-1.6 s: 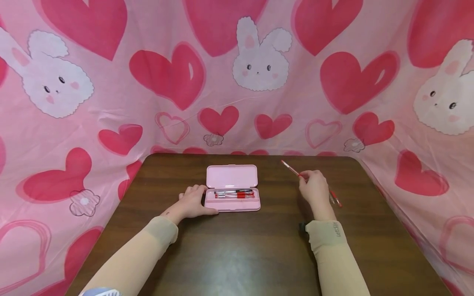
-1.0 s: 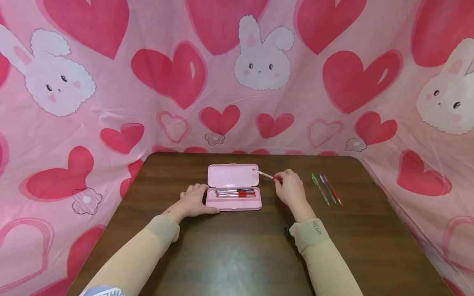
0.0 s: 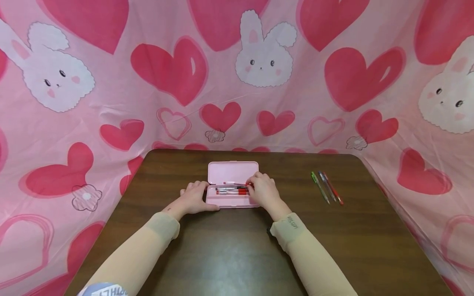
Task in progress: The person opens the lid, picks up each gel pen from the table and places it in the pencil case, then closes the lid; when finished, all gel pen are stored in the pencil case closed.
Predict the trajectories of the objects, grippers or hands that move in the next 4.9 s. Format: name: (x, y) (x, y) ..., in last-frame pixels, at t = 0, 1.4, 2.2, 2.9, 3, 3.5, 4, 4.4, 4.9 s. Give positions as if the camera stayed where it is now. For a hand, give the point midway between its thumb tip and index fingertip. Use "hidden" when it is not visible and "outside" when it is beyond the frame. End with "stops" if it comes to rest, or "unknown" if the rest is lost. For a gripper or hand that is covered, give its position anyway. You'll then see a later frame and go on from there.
right hand: (247, 188) (242, 190) (267, 176) (290, 172) (292, 172) (307, 173) (321, 177) (329, 182) (336, 191)

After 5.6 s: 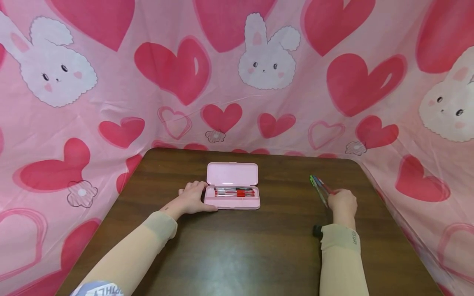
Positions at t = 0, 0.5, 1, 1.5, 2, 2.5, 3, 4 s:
red gel pen: (329, 190) (310, 175) (291, 171) (275, 172) (258, 177) (247, 183) (237, 185) (234, 188)
right hand: (334, 196) (317, 182) (299, 177) (283, 177) (266, 181) (253, 186) (242, 189) (245, 183)

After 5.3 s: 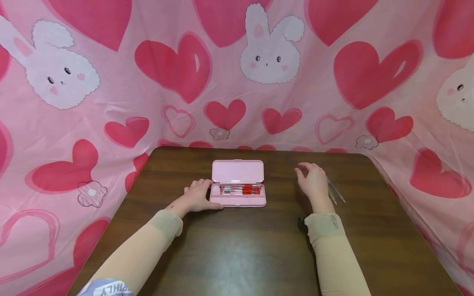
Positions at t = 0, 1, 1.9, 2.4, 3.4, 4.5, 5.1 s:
blue gel pen: (334, 188) (326, 179) (328, 184) (326, 180) (286, 174) (247, 181) (238, 188)
right hand: (299, 167) (327, 177) (331, 186) (327, 181) (286, 174) (247, 182) (236, 188)

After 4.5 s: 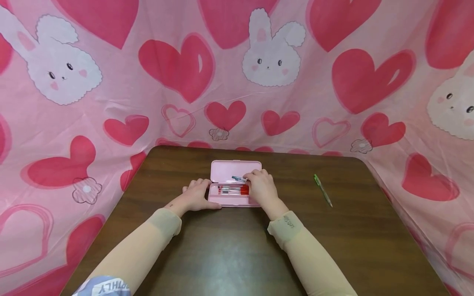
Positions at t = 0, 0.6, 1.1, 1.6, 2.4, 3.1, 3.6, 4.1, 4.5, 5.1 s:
blue gel pen: (245, 181) (237, 188) stops
green gel pen: (323, 190) (323, 190) (323, 190) (323, 190) (323, 190) (323, 190) (323, 190) (323, 190) (327, 180) (329, 181)
right hand: (245, 182) (234, 188) (232, 191) (239, 184) (268, 172) (295, 168) (319, 172) (325, 180) (323, 184) (323, 186)

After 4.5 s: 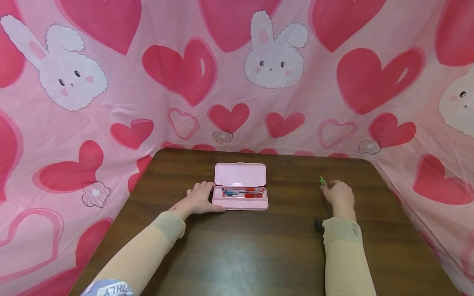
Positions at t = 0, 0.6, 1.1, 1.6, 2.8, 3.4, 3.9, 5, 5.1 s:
green gel pen: (326, 187) (327, 188) (312, 179) (293, 174) (244, 191) (239, 194) (237, 196) (241, 196) (241, 196)
right hand: (329, 187) (329, 189) (314, 179) (294, 176) (245, 194) (237, 196) (236, 196) (252, 161) (253, 161)

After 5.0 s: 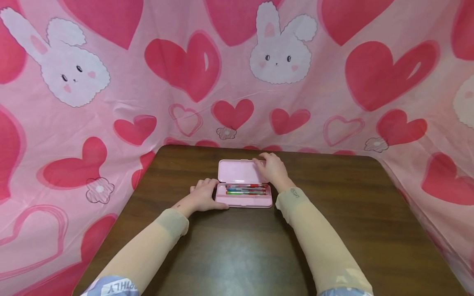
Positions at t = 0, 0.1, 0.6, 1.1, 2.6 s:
pink pencil case with hinged lid: (244, 183) (244, 183) (243, 184) (243, 186) (242, 194)
right hand: (256, 158) (257, 158) (257, 160) (257, 168) (252, 203)

